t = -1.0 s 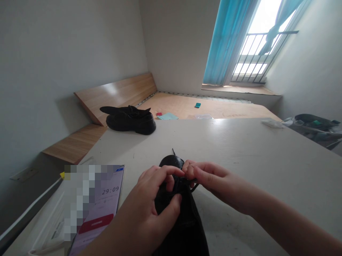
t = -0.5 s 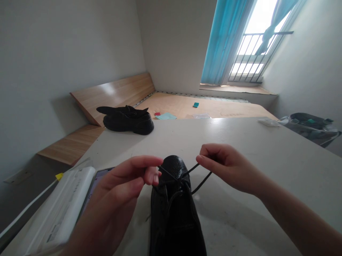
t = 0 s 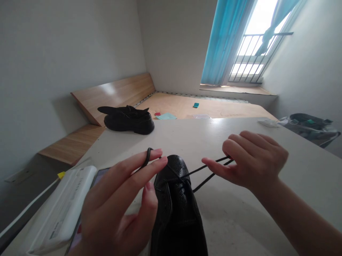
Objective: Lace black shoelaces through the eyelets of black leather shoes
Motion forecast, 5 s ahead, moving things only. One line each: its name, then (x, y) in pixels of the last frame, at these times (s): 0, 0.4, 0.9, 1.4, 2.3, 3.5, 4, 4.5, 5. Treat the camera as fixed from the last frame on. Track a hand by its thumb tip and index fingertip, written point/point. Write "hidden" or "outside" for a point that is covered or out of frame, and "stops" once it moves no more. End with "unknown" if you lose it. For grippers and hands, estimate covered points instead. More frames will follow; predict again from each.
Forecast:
black shoelace: (197, 171) (196, 172) (202, 192) (193, 177) (200, 146) (185, 155) (200, 141) (197, 159) (208, 155)
left hand: (149, 183)/(167, 159) (164, 179)/(172, 178) (168, 178)/(170, 186) (167, 170)/(168, 178) (152, 184)/(147, 180) (149, 165)/(146, 182) (141, 169)/(143, 178) (163, 220)/(195, 182) (174, 235)/(205, 190)
right hand: (199, 158)/(231, 161) (199, 161)/(229, 160) (193, 200)/(206, 203) (202, 180)/(211, 188) (231, 119)/(240, 140) (196, 176)/(195, 175) (248, 111)/(252, 130) (200, 176)/(182, 162) (201, 156)/(198, 162)

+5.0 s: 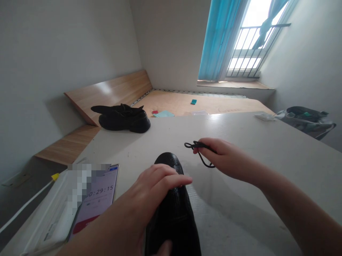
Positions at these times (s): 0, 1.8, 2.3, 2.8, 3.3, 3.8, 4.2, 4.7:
black leather shoe: (174, 212) (163, 189) (158, 206) (183, 213) (161, 217) (157, 213) (155, 215) (155, 219)
black shoelace: (201, 151) (199, 179) stops
black insole: hidden hidden hidden hidden (196, 219) (185, 203) (186, 207) (180, 202)
left hand: (166, 232)/(195, 186) (167, 185)/(169, 185) (170, 187)/(175, 183) (172, 218)/(188, 197) (171, 226)/(170, 234) (159, 176)/(148, 202) (162, 178)/(156, 196) (163, 177)/(155, 196)

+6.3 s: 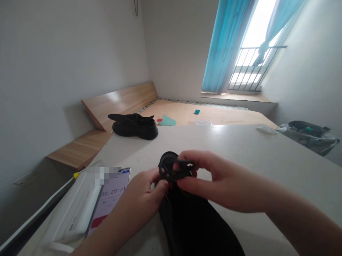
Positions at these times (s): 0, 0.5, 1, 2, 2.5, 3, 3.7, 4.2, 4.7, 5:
black leather shoe: (169, 217) (168, 218) (169, 218) (175, 224) (186, 228) (195, 215) (136, 149) (127, 143) stops
black shoelace: (175, 169) (177, 211) (176, 200) (179, 199) hidden hidden hidden hidden hidden hidden
black insole: (198, 217) (198, 217) (198, 217) (198, 217) (199, 205) (183, 172) (129, 131) (122, 126) stops
black leather shoe: (135, 129) (135, 129) (135, 129) (135, 129) (135, 129) (135, 129) (135, 129) (135, 129) (140, 126) (149, 126)
black insole: (130, 118) (130, 118) (130, 118) (130, 118) (130, 118) (130, 118) (130, 118) (130, 118) (129, 118) (141, 117)
black shoelace: (135, 117) (135, 117) (135, 117) (135, 117) (135, 117) (135, 117) (135, 117) (135, 117) (135, 116) (144, 116)
left hand: (171, 179)/(168, 192) (167, 178)/(169, 193) (167, 177)/(166, 195) (175, 189)/(167, 199) (180, 195)/(175, 204) (184, 199)/(190, 189) (190, 207)/(194, 202) (187, 202)/(193, 201) (186, 199)/(192, 202) (185, 195)/(194, 198)
right hand: (175, 182)/(176, 178) (202, 205)/(191, 229) (199, 207)/(191, 225) (235, 205)/(223, 206) unknown

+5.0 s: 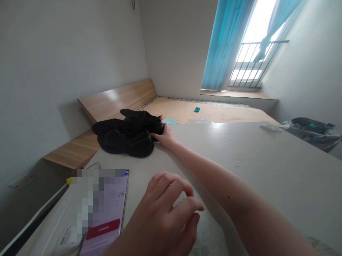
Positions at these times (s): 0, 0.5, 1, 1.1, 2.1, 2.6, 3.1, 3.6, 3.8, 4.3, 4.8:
black leather shoe: (149, 125) (199, 140) (236, 208) (227, 211) (210, 203) stops
black insole: (140, 116) (199, 127) (270, 190) (265, 191) hidden (219, 154) hidden (231, 169) (234, 162) (218, 133) (229, 130)
black shoelace: (143, 114) (194, 125) (210, 173) (208, 174) (237, 153) (249, 172) stops
left hand: (191, 205)/(201, 209) (193, 207)/(207, 211) (209, 224)/(223, 220) (209, 225)/(219, 228) (212, 226)/(214, 206) (195, 148)/(191, 156) (246, 185)/(237, 197) (191, 136)/(174, 129) (201, 147)/(185, 165) (192, 130)/(185, 151) (198, 153)/(186, 155)
right hand: (157, 130)/(160, 126) (200, 150)/(208, 145) unknown

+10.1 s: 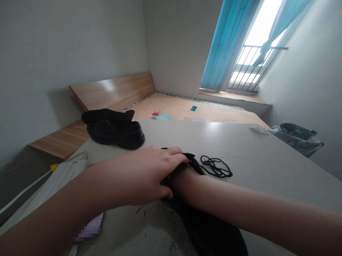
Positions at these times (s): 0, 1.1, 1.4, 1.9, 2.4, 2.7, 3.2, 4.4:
black leather shoe: (195, 210) (192, 196) (193, 196) (196, 198) (186, 190) (190, 200) (194, 193) (186, 196)
black shoelace: (216, 166) (216, 166) (216, 166) (216, 166) (216, 166) (216, 166) (200, 159) (172, 83)
left hand: (169, 193)/(189, 167) (170, 190)/(190, 168) (169, 190)/(190, 169) (175, 183)/(191, 171) (186, 223)/(190, 206) (189, 222)/(192, 211) (191, 216)/(185, 220) (136, 77)/(144, 60)

